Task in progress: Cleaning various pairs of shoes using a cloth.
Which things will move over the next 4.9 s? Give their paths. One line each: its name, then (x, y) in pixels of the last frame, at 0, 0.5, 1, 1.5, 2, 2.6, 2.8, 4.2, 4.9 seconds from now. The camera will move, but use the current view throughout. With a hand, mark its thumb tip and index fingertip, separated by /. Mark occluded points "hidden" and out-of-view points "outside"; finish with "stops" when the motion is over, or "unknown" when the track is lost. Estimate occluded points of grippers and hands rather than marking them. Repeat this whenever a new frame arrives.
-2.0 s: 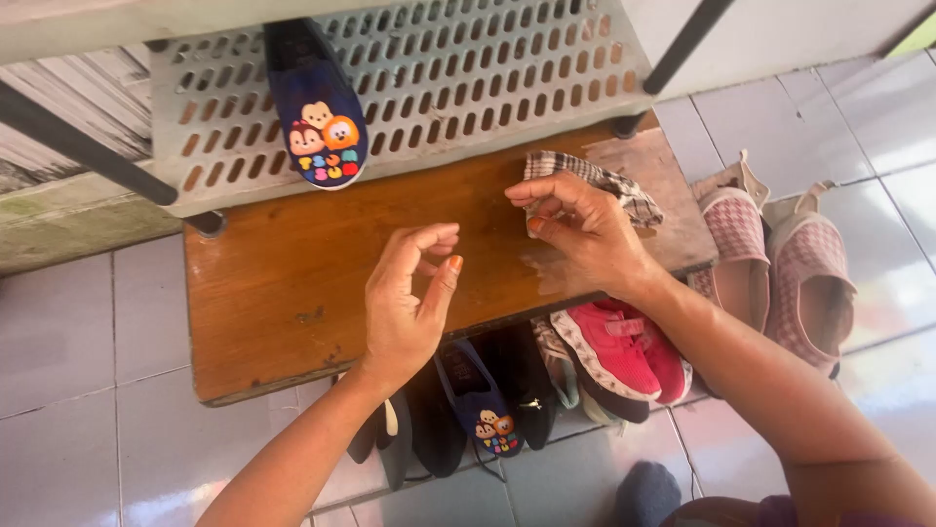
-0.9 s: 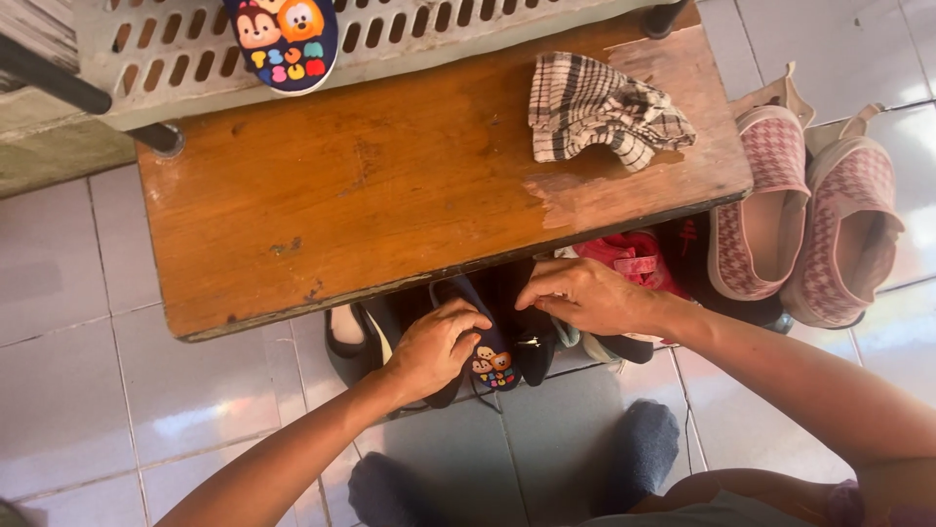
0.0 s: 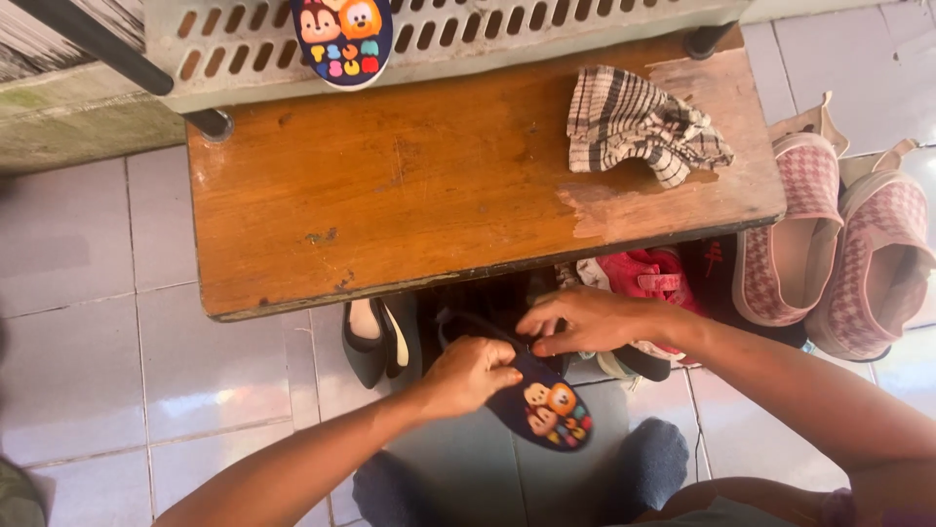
navy slip-on shoe with cartoon characters: (524, 389) (470, 216) (508, 185) (495, 181) (525, 137) (557, 87) (570, 67) (502, 171) (536, 79)
plaid cloth: (643, 126) (643, 126) (643, 126) (636, 120) (692, 75) (703, 64) (599, 172) (712, 113) (658, 117)
left hand: (519, 377)/(502, 380) (446, 204)/(438, 229) (447, 187)/(438, 161) (459, 183)/(454, 164) (437, 134)/(485, 140) (428, 145)/(517, 107) (428, 152)/(524, 113) (523, 281)/(525, 208) (411, 137)/(498, 88)
right hand: (539, 353)/(526, 333) (581, 216)/(555, 122) (583, 117)/(572, 70) (603, 156)/(592, 94) (692, 117)/(648, 42) (611, 139)/(599, 91) (565, 214)/(529, 191) (559, 213)/(549, 188) (563, 194)/(559, 151)

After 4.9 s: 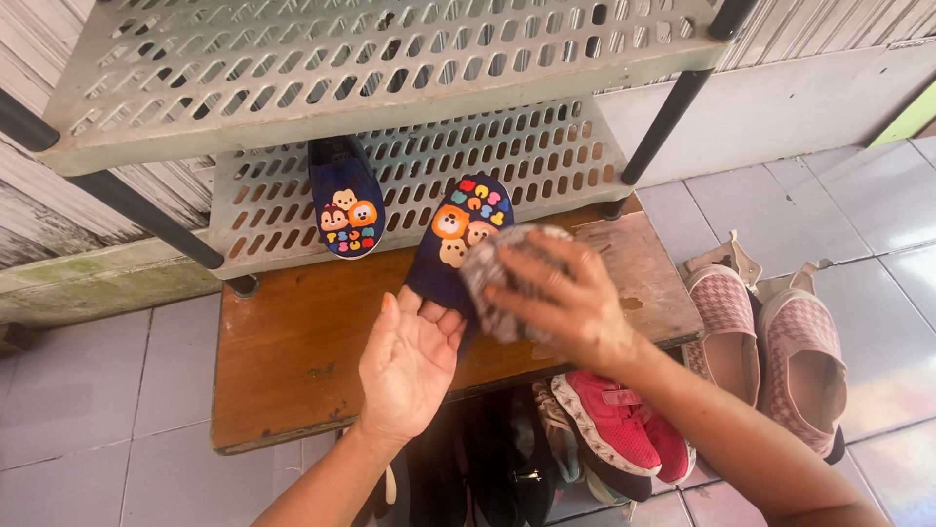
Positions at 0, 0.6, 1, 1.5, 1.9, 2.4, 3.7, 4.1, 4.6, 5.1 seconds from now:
navy slip-on shoe with cartoon characters: (446, 263) (443, 265) (438, 266) (431, 281) (456, 321) (452, 295) (495, 319) (495, 301) (452, 290) (412, 339)
plaid cloth: (512, 278) (500, 316) (491, 331) (519, 276) (506, 288) (485, 373) (600, 241) (564, 267) (525, 286) (459, 312)
left hand: (386, 292)/(445, 255) (377, 293)/(439, 258) (376, 294)/(421, 270) (456, 327)/(434, 300) (449, 322)/(456, 320) (440, 324)/(449, 318) (477, 370)/(451, 357) (498, 344)/(457, 286) (455, 332)/(451, 299) (381, 400)/(389, 358)
right hand: (504, 320)/(491, 291) (502, 352)/(481, 335) (506, 365)/(474, 346) (561, 292)/(510, 257) (541, 297)/(497, 273) (499, 424)/(472, 418) (605, 247)/(584, 215) (558, 267)/(551, 222) (538, 305)/(519, 258) (485, 331)/(447, 318)

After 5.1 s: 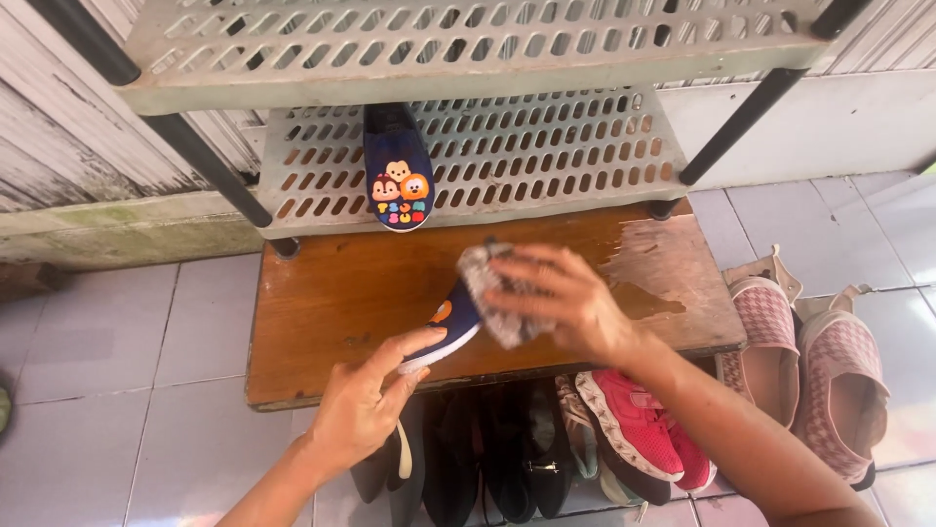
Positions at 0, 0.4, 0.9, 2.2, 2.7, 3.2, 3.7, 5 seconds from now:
navy slip-on shoe with cartoon characters: (456, 315) (456, 312) (458, 305) (480, 303) (477, 304) (504, 299) (524, 291) (480, 331)
plaid cloth: (505, 293) (514, 286) (536, 275) (573, 271) (562, 280) (573, 280) (593, 284) (542, 288)
left hand: (420, 372)/(433, 331) (415, 362)/(422, 318) (404, 352)/(412, 307) (403, 344)/(420, 310) (408, 345)/(416, 309) (480, 316)/(503, 276) (527, 330)/(514, 296) (455, 389)/(451, 356)
right hand: (526, 316)/(492, 298) (538, 292)/(501, 294) (548, 302)/(520, 281) (615, 276)/(563, 276) (607, 295)/(552, 284) (583, 333)/(561, 284) (593, 299)/(581, 261) (560, 310)/(529, 298)

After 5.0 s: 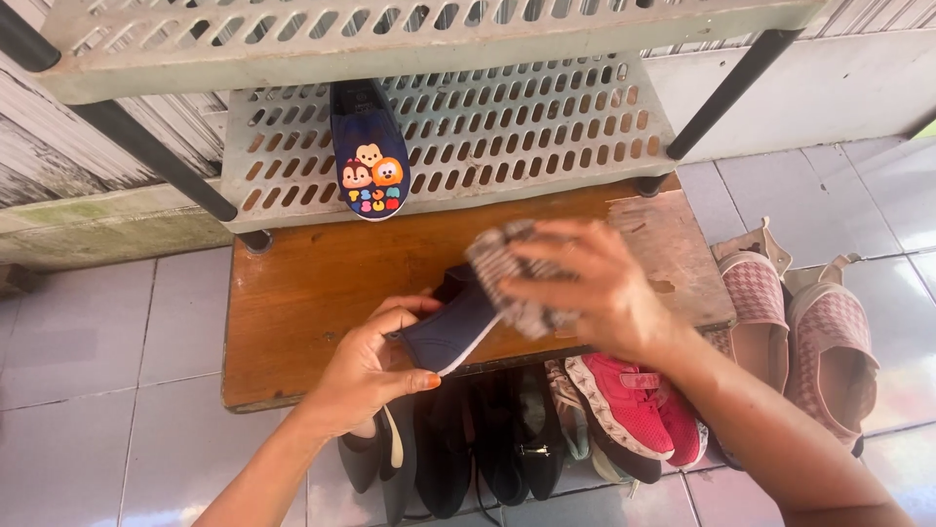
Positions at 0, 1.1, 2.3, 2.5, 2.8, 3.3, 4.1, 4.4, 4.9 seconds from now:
plaid cloth: (524, 275) (506, 291) (506, 281) (541, 260) (516, 266) (532, 254) (497, 283) (552, 254) (549, 270)
left hand: (437, 382)/(432, 349) (424, 372)/(424, 358) (421, 369)/(426, 362) (423, 368)/(429, 355) (418, 364)/(428, 351) (419, 365)/(423, 356) (423, 363)/(418, 350) (422, 365)/(416, 348) (428, 368)/(418, 348)
right hand: (543, 296)/(510, 286) (548, 294)/(496, 304) (550, 289)/(494, 291) (582, 258)/(528, 262) (558, 265)/(502, 269) (551, 270)/(517, 251) (534, 289)/(486, 299) (572, 264)/(542, 261) (584, 268)/(539, 279)

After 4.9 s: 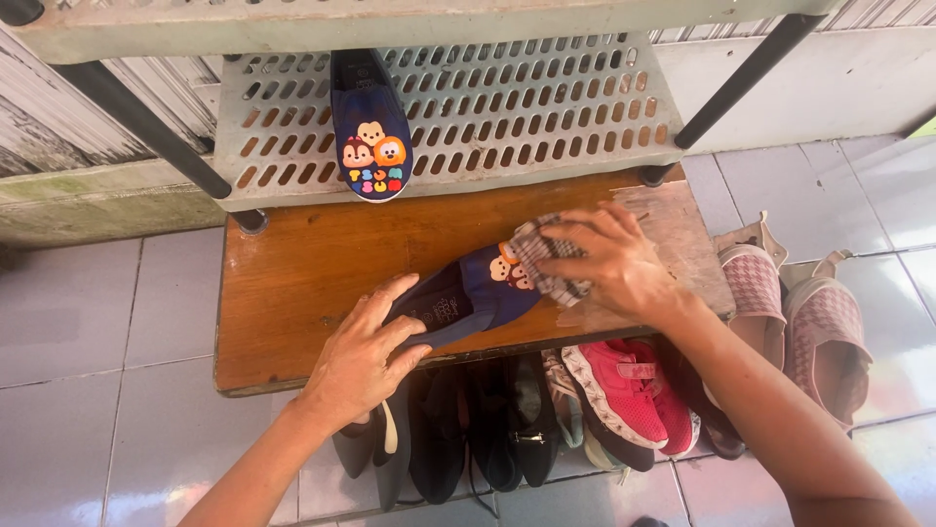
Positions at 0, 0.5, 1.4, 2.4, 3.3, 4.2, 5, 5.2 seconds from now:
navy slip-on shoe with cartoon characters: (468, 297) (469, 297) (477, 284) (452, 286) (465, 292) (502, 233) (447, 216) (432, 245)
plaid cloth: (553, 258) (536, 275) (530, 270) (522, 265) (571, 272) (596, 212) (542, 230) (550, 228)
left hand: (427, 354)/(417, 333) (428, 351)/(415, 338) (458, 269)/(440, 227) (456, 311)/(471, 309) (452, 318)/(475, 318) (505, 268)/(448, 198) (373, 182)/(366, 165) (371, 221)/(355, 207)
right hand: (588, 257)/(542, 266) (555, 305)/(523, 292) (547, 316)/(521, 284) (574, 272)/(510, 276) (585, 326)/(555, 274) (611, 205)/(603, 156) (583, 255)/(527, 219) (607, 258)/(542, 219)

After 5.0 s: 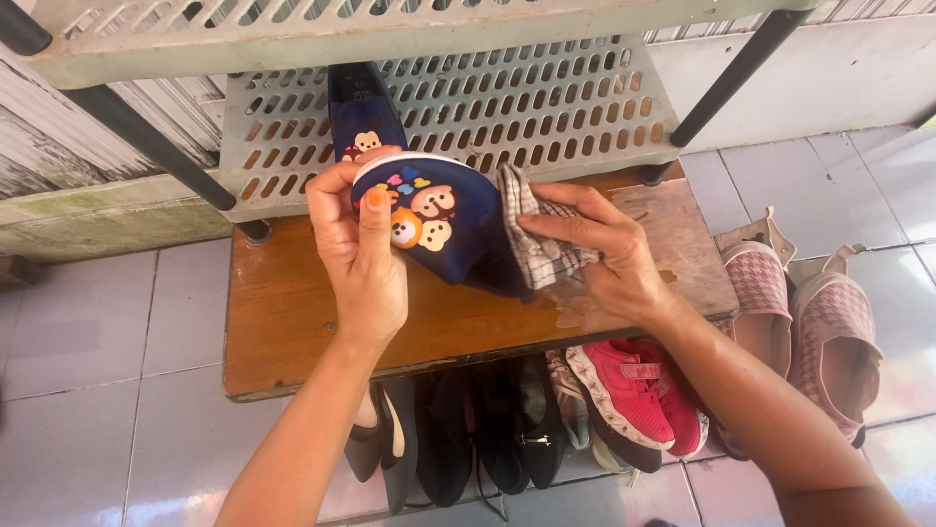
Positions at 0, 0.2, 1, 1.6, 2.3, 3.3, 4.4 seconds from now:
navy slip-on shoe with cartoon characters: (446, 222) (433, 250) (450, 282) (441, 279) (436, 280) (464, 285) (478, 286)
plaid cloth: (541, 234) (550, 232) (537, 262) (509, 277) (498, 264) (565, 229) (564, 235)
left hand: (373, 191)/(367, 175) (374, 228)/(358, 214) (375, 296)/(375, 255) (382, 298)/(384, 273) (380, 294)/(396, 305) (392, 320)/(387, 274) (409, 320)/(404, 275)
right hand: (583, 259)/(526, 224) (607, 260)/(542, 223) (561, 269)/(527, 267) (525, 313)/(488, 303) (495, 299)/(474, 291) (597, 230)/(555, 234) (595, 240)/(554, 245)

